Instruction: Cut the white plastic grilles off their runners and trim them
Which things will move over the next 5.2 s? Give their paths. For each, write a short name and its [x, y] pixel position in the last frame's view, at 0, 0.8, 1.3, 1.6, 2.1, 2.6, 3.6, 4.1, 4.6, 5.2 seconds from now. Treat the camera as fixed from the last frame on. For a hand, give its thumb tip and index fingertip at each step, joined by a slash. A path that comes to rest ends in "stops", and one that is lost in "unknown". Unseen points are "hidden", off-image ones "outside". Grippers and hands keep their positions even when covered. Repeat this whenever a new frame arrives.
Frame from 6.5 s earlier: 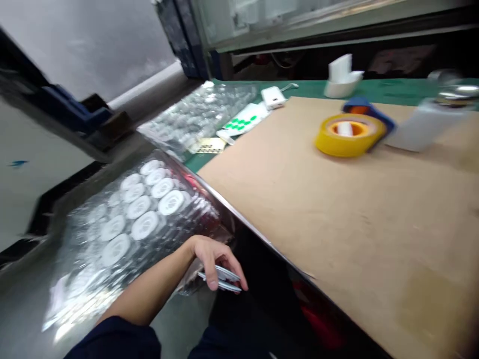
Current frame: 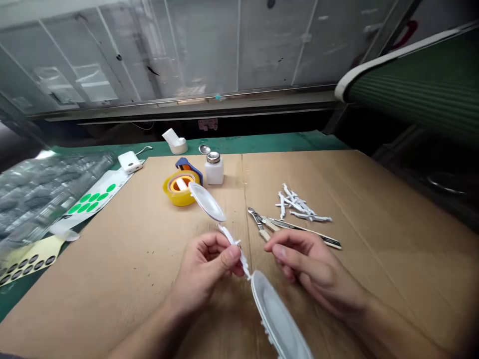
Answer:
white plastic grille: [207, 201] [169, 183] [119, 198] [110, 239] [133, 230] [131, 235] [179, 302] [143, 217] [117, 234] [122, 241]
white plastic grille: [278, 319] [193, 291] [215, 296] [263, 253] [269, 253] [271, 255] [286, 246] [261, 246] [242, 240] [245, 244]
white plastic runner: [236, 249] [178, 213] [156, 229] [192, 241] [198, 238] [198, 242] [247, 262] [202, 229] [184, 233] [183, 241]
left hand: [243, 245]/[236, 259] [176, 221]/[183, 220] [153, 236]/[170, 228] [203, 248]/[201, 239] [204, 243]/[205, 231] [204, 248]/[205, 237] unknown
right hand: [274, 248]/[269, 252] [315, 208]/[313, 207] [325, 201]/[318, 205] [300, 223]/[290, 236] [307, 231]/[300, 242] [308, 230]/[302, 243] [295, 223]/[288, 221] [293, 233]/[286, 231] [270, 261]/[269, 257] [273, 264]/[282, 242]

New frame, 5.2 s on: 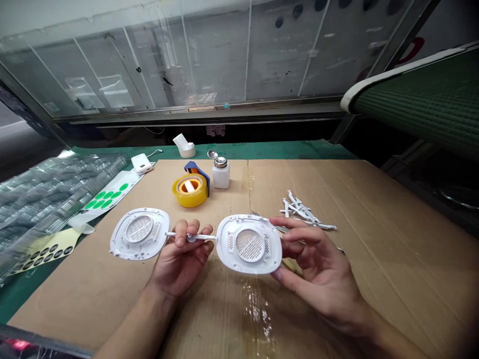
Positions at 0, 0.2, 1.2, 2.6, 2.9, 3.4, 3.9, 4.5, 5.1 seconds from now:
white plastic grille: [140, 232] [139, 234] [130, 243] [115, 248] [172, 204] [209, 245] [184, 224] [198, 237] [211, 247]
white plastic grille: [249, 243] [249, 244] [246, 249] [258, 247] [275, 233] [299, 230] [203, 137] [277, 154] [339, 168]
white plastic runner: [192, 237] [191, 238] [187, 243] [203, 242] [219, 216] [241, 235] [194, 189] [221, 207] [238, 225]
cream-handled cutting pliers: [258, 217] [258, 217] [258, 217] [258, 217] [258, 217] [258, 217] [271, 240] [249, 270] [257, 279]
left hand: [200, 239]/[178, 243] [200, 241]/[177, 248] [200, 248]/[171, 253] [195, 252]/[183, 257] [211, 245]/[214, 209] [223, 256]/[221, 211] [213, 227]/[197, 201] [233, 263]/[209, 206] [249, 296]/[223, 215]
right hand: [274, 265]/[284, 243] [273, 273]/[284, 240] [270, 277]/[276, 263] [264, 274]/[262, 234] [283, 241]/[280, 257] [340, 213]/[324, 246] [270, 254]/[284, 261] [269, 267]/[255, 288] [267, 303]/[241, 288]

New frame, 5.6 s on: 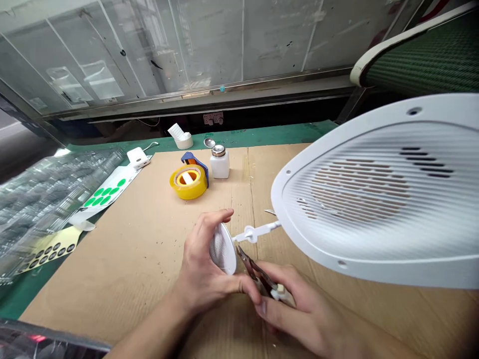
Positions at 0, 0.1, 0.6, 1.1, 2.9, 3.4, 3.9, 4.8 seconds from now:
white plastic grille: [223, 249] [224, 250] [224, 251] [224, 254] [168, 239] [167, 243] stops
white plastic grille: [378, 189] [383, 202] [388, 211] [398, 239] [266, 229] [272, 235] [204, 198] [226, 240]
white plastic runner: [254, 233] [256, 236] [259, 239] [260, 247] [231, 251] [229, 250] [208, 175] [271, 239]
left hand: [267, 295]/[232, 214] [267, 293]/[233, 215] [267, 296]/[234, 216] [271, 302]/[239, 218] [194, 234]/[203, 203] [269, 231]/[296, 251] [221, 208]/[209, 184] [255, 273]/[231, 211]
right hand: [253, 294]/[251, 302] [253, 291]/[252, 301] [254, 289]/[250, 295] [250, 294]/[243, 292] unknown

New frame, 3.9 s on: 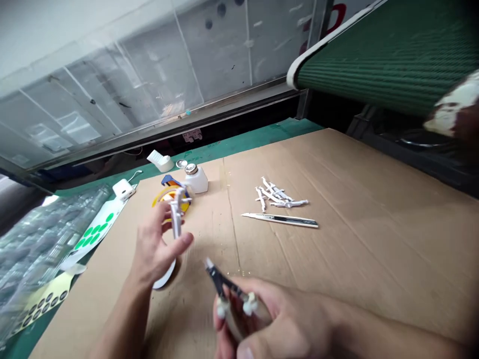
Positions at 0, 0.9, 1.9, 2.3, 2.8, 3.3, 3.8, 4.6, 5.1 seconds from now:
white plastic grille: [177, 217] [200, 252] [202, 251] [202, 251] [204, 248] [204, 243] [205, 241] [190, 238] [155, 271]
white plastic runner: [178, 195] [240, 242] [244, 249] [244, 246] [238, 232] [169, 286] [169, 286] hidden hidden
cream-handled cutting pliers: hidden [246, 285] [249, 285] [249, 284] [243, 275] [241, 251] [247, 243] [245, 236] [245, 236]
metal utility knife: [283, 219] [283, 219] [283, 219] [283, 219] [283, 219] [283, 219] [283, 219] [283, 219] [256, 218]
left hand: [186, 224]/[179, 203] [223, 276]/[201, 224] [227, 278]/[203, 219] [228, 276]/[204, 219] [228, 270]/[206, 218] [226, 254]/[207, 218] [225, 254]/[208, 219] [203, 243]/[188, 212] [157, 290]/[170, 249]

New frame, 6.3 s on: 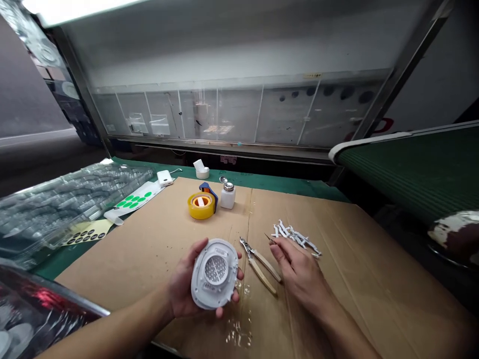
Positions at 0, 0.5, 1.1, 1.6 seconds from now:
white plastic grille: [215, 273] [227, 285] stops
white plastic grille: [213, 276] [225, 291] [226, 298] [226, 297]
metal utility knife: [275, 243] [266, 257] [271, 273] [272, 277]
left hand: [210, 237]/[241, 255] [230, 253]/[254, 295] [235, 264]/[255, 306] [235, 266]/[251, 307]
right hand: [273, 244]/[269, 247] [254, 270]/[253, 264] [253, 285]/[259, 285] [252, 287]/[264, 294]

